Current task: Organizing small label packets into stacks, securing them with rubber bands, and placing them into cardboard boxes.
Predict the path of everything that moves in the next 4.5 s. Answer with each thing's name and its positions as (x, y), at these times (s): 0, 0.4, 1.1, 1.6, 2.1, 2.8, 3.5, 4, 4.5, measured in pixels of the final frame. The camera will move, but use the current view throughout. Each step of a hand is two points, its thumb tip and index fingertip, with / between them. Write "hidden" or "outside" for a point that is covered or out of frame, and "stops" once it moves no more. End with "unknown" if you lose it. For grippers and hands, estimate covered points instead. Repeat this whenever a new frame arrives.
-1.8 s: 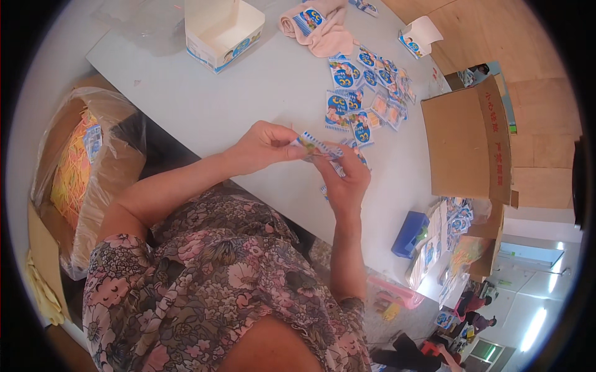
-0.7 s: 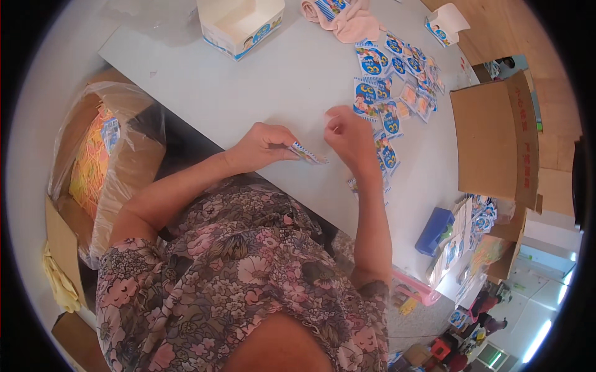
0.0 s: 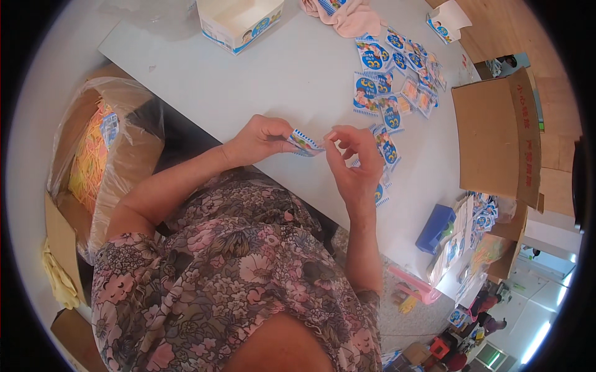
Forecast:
blue and white packet: (304, 142) (303, 145) (201, 3) hidden hidden hidden hidden hidden hidden
stack of blue and white packets: (380, 193) (380, 193) (380, 193) (380, 193) (382, 175) (355, 173) (361, 168) (363, 154) (367, 144)
left hand: (292, 151)/(299, 143) (292, 153)/(300, 146) (188, 19)/(190, 8) (179, 13)/(176, 13) (226, 77)/(236, 59) (315, 160)/(336, 157) (319, 159)/(328, 159) (321, 154)/(335, 149) (322, 148)/(346, 143)
right hand: (330, 142)/(334, 132) (327, 150)/(327, 147) (330, 176)/(330, 168) (309, 181)/(310, 173) (358, 204)/(367, 193) (350, 173)/(364, 154) (388, 127)/(395, 120) (361, 99)/(372, 103) (371, 65)/(389, 56)

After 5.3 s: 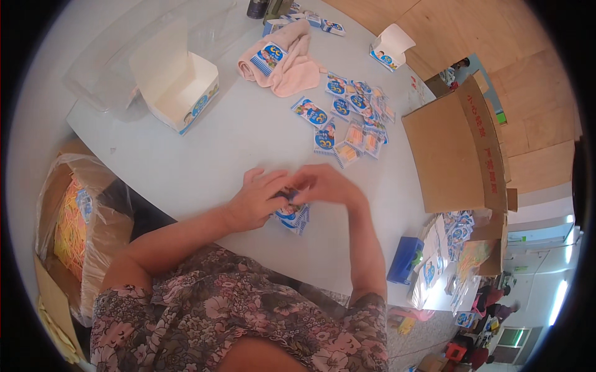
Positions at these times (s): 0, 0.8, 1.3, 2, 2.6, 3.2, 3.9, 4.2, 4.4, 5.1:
stack of blue and white packets: (292, 212) (293, 215) (294, 215) (289, 219) (291, 222) (293, 222) (291, 230) (288, 225) (290, 226) (284, 215)
left hand: (271, 204)/(282, 200) (274, 211)/(290, 201) (271, 214)/(294, 198) (270, 217)/(292, 203) (264, 224)/(293, 202) (266, 223)/(297, 202) (269, 228)/(298, 211) (275, 222)/(294, 202) (276, 228)/(297, 204) (280, 222)/(293, 185)
right hand: (301, 180)/(301, 167) (324, 151)/(326, 149) (353, 128)/(364, 136) (309, 188)/(307, 183) (378, 131)/(384, 134) (355, 158)/(357, 147) (328, 139)/(335, 140) (305, 194)/(311, 192) (334, 165)/(340, 158) (276, 230)/(296, 202)

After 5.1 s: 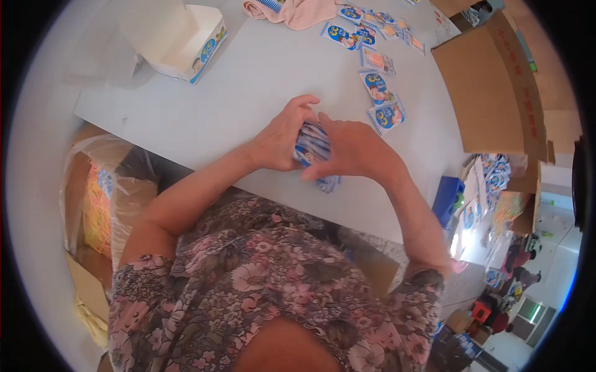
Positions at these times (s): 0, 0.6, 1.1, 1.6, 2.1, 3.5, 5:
stack of blue and white packets: (315, 151) (350, 132) (337, 146) (324, 148) (245, 56) (200, 68) (203, 64)
small white display box with lid: (186, 43) (186, 43) (186, 43) (188, 36) (239, 90) (195, 69) (206, 64)
left hand: (311, 160)/(321, 117) (332, 170)/(325, 92) (336, 185)/(327, 109) (204, 65)/(151, 48) (260, 121)/(208, 79) (204, 105)/(150, 84) (280, 102)/(272, 84)
right hand: (307, 168)/(326, 136) (330, 166)/(354, 112) (318, 175)/(338, 120) (331, 168)/(335, 129) (257, 87)/(268, 46) (362, 31)/(381, 23) (304, 147)/(319, 137)

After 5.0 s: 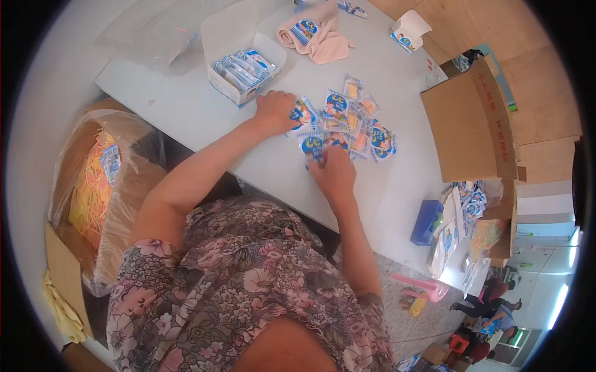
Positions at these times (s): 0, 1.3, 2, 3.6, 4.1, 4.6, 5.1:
stack of blue and white packets: (302, 114) (313, 175) (314, 170) (328, 183) stops
left hand: (295, 120)/(291, 103) (307, 181)/(308, 172) (308, 174)/(314, 161) (315, 186)/(327, 174) (317, 186)/(330, 173) stops
right hand: (311, 161)/(325, 154) (342, 130)/(342, 124) (331, 103)/(337, 104) (390, 151)/(388, 137) (366, 159)/(370, 150) (381, 163)/(382, 158) (382, 148)/(386, 143)

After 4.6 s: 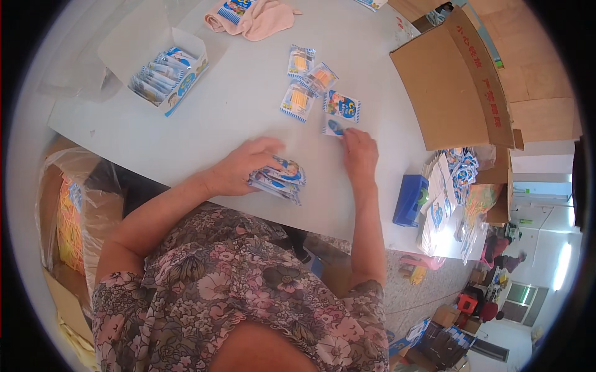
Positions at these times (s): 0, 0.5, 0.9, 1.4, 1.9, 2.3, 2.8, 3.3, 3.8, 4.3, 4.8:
stack of blue and white packets: (277, 178) (278, 178) (280, 176) (279, 176) (280, 175) (281, 177) (276, 171) (255, 151) (251, 144) (243, 126) (240, 118)
cardboard box holding small cartons: hidden hidden hidden hidden hidden hidden hidden (343, 284) (330, 283) (331, 287) (332, 280)
left hand: (265, 186)/(279, 168) (267, 187)/(279, 164) (270, 188)/(282, 160) (270, 185)/(278, 155) (276, 183)/(281, 150) (273, 185)/(279, 152) (269, 187)/(281, 145) (241, 157)/(258, 131) (237, 149)/(255, 124) (232, 136)/(245, 109) (229, 133)/(235, 104)
right hand: (344, 142)/(344, 135) (343, 124)/(348, 116) (291, 101)/(303, 112) (303, 141)/(294, 135) (313, 117)/(312, 114) (292, 70)/(303, 64) (275, 187)/(283, 147) (344, 267)/(348, 267) (293, 278)/(303, 269) (310, 278)/(310, 279) (334, 308)/(338, 304)

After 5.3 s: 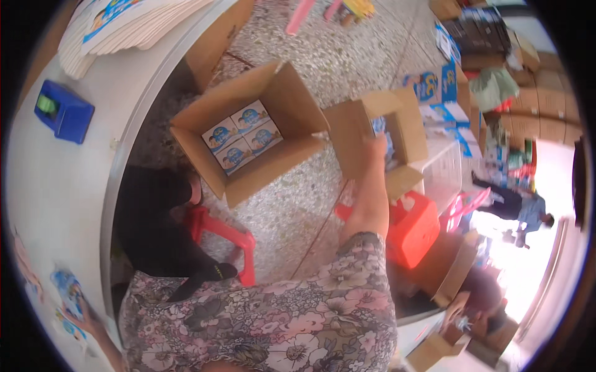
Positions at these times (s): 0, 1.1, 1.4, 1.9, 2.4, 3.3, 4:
stack of blue and white packets: (69, 293) (62, 280) (57, 279) (58, 286) (60, 285) (85, 293) (88, 297)
cardboard box of loose packets: (380, 144) (311, 219) stops
handful of packets with yellow contents: hidden hidden hidden hidden hidden (34, 239) (46, 255)
left hand: (81, 302)/(68, 301) (72, 290)/(59, 290) (73, 292)/(58, 291) (68, 302)/(60, 292) (71, 300)/(66, 287) (98, 299)/(74, 289) (101, 302)/(77, 296)
right hand: (361, 126)/(369, 122) (273, 221)/(274, 224) (305, 202)/(309, 196) (316, 186)/(317, 177) (327, 194)/(329, 187) (47, 239)/(41, 223) (50, 259)/(52, 254)

